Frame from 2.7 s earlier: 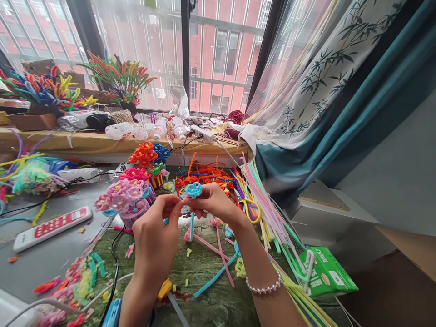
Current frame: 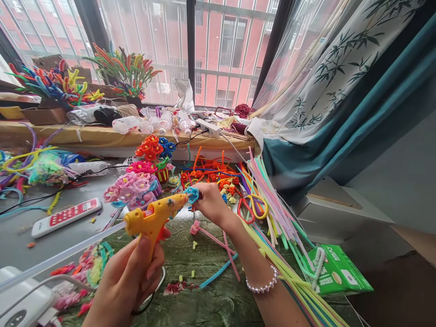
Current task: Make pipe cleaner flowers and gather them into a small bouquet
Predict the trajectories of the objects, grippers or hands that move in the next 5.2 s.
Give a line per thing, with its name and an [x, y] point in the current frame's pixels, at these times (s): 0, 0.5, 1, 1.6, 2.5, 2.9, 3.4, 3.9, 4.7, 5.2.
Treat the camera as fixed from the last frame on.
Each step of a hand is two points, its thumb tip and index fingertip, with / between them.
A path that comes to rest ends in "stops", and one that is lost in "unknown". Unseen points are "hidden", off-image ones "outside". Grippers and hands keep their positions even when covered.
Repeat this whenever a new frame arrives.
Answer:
yellow hot glue gun: [154, 221] [153, 220] [153, 219] [152, 219] [152, 219] [150, 220] [150, 219] [150, 219] [156, 230] [160, 236]
left hand: [154, 235]/[150, 281] [154, 235]/[151, 282] [152, 236]/[150, 278] [151, 237]/[153, 275] [152, 233]/[147, 283] [153, 235]/[156, 274] [154, 238]/[158, 257] [151, 237]/[157, 252] unknown

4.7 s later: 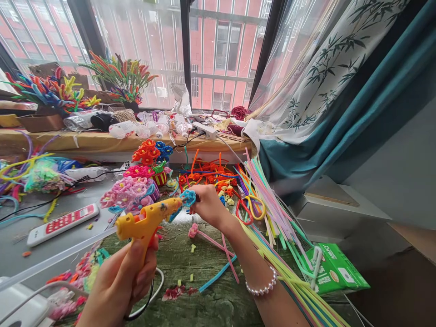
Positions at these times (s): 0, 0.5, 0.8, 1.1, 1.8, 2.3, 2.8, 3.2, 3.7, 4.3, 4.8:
yellow hot glue gun: [153, 234] [157, 240] [178, 242] [184, 239] stops
light blue pipe cleaner flower: [188, 198] [191, 196] [207, 185] [210, 183] [210, 182] [208, 184] [211, 177] stops
right hand: [195, 205]/[191, 211] [197, 203]/[196, 207] [195, 191]/[203, 198] [194, 189]/[203, 196] [194, 189]/[205, 196] [200, 185]/[204, 194] [208, 183]/[212, 194] [208, 182]/[212, 193] stops

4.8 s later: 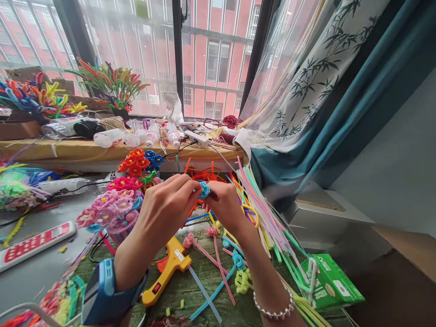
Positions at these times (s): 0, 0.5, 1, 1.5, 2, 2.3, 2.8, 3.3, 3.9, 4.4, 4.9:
left hand: [200, 190]/[198, 193] [201, 190]/[200, 192] [197, 192]/[197, 191] [197, 193]/[197, 194] [199, 191]/[197, 196] [199, 191]/[199, 197] [201, 192]/[199, 197] [201, 192]/[199, 198] [194, 190]/[196, 186] [195, 194]/[194, 199] [195, 193]/[193, 203]
right hand: [202, 194]/[208, 205] [204, 194]/[208, 205] [204, 197]/[205, 208] [203, 196]/[202, 206] [203, 197]/[205, 208] [204, 196]/[206, 209] [204, 196]/[206, 210] [205, 197]/[207, 210] [203, 196]/[206, 208] [198, 201]/[202, 212] [200, 199]/[204, 212]

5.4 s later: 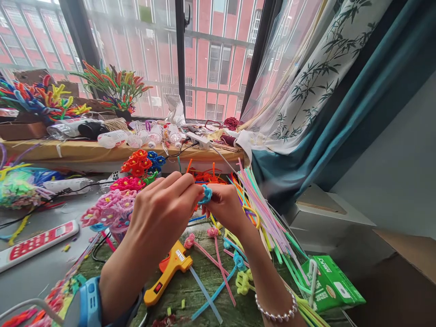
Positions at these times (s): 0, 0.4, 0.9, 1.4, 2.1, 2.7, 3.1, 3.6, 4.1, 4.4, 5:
light blue pipe cleaner flower: [206, 194] [200, 199] [183, 198] [187, 217] [193, 225] stops
light blue pipe cleaner flower: [238, 261] [238, 261] [238, 261] [238, 261] [238, 261] [238, 261] [238, 261] [239, 259] [233, 230] [239, 211] [229, 192]
left hand: [199, 191]/[197, 198] [176, 181]/[173, 185] [160, 176]/[156, 187] [162, 181]/[155, 192] [170, 189]/[162, 199] [175, 194]/[168, 203] [175, 196]/[168, 203] [173, 193]/[171, 194] [179, 195]/[171, 207] [202, 208]/[193, 219] [230, 205]/[225, 217]
right hand: [200, 200]/[206, 212] [191, 208]/[195, 211] [187, 209]/[191, 218] [203, 234]/[209, 239] [232, 240]/[231, 239] [234, 255]/[242, 242] [234, 257]/[240, 248] [236, 261]/[239, 250] [244, 227]/[241, 227] [252, 212]/[250, 217] [236, 188]/[236, 189]

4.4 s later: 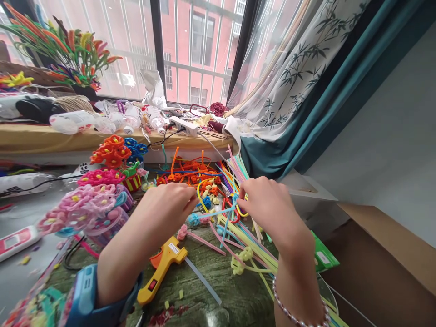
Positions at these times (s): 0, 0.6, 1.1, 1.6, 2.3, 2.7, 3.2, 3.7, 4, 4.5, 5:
light blue pipe cleaner flower: [234, 200] [225, 181] [216, 166] [215, 164] [208, 159] [207, 159] [209, 158] [214, 157] [216, 160] [212, 167] [211, 166]
left hand: [196, 200]/[186, 212] [226, 194]/[220, 206] [221, 180]/[217, 199] [218, 182]/[214, 190] [209, 177]/[206, 182] [204, 176]/[205, 180] [209, 177]/[208, 174] [211, 176]/[211, 177] [212, 176]/[212, 184] [216, 184]/[211, 196] [205, 177]/[207, 175]
right hand: [246, 199]/[245, 204] [232, 176]/[232, 177] [215, 179]/[213, 184] [209, 176]/[210, 177] [203, 169]/[202, 168] [203, 166]/[198, 169] [207, 166]/[205, 167] [212, 167]/[207, 169] [217, 172]/[214, 156] [212, 176]/[209, 169] [212, 174]/[210, 168]

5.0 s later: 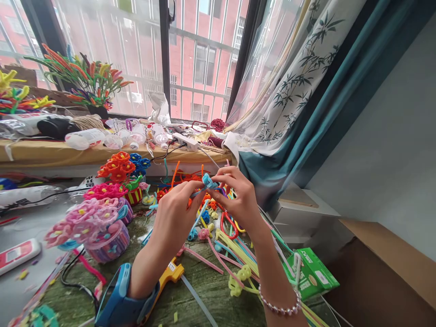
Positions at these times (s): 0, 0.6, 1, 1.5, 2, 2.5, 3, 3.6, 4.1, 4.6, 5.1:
light blue pipe cleaner flower: [208, 183] [206, 183] [205, 181] [205, 181] [205, 181] [204, 182] [204, 181] [204, 174] [210, 174] [202, 182] [194, 198]
left hand: [203, 192]/[206, 190] [198, 190]/[201, 192] [199, 190]/[201, 192] [197, 191]/[200, 195] [197, 191]/[199, 193] [196, 190]/[198, 193] [194, 189]/[198, 192] [193, 189]/[199, 183] [204, 189]/[209, 207] [197, 196]/[198, 196] [183, 197]/[185, 197]
right hand: [209, 190]/[208, 184] [204, 195]/[206, 188] [203, 192]/[205, 184] [201, 191]/[202, 184] [203, 193]/[203, 183] [203, 196]/[203, 183] [202, 198]/[203, 183] [207, 188]/[206, 185] [204, 184]/[198, 186] [199, 190]/[200, 190] [193, 201]/[195, 202]

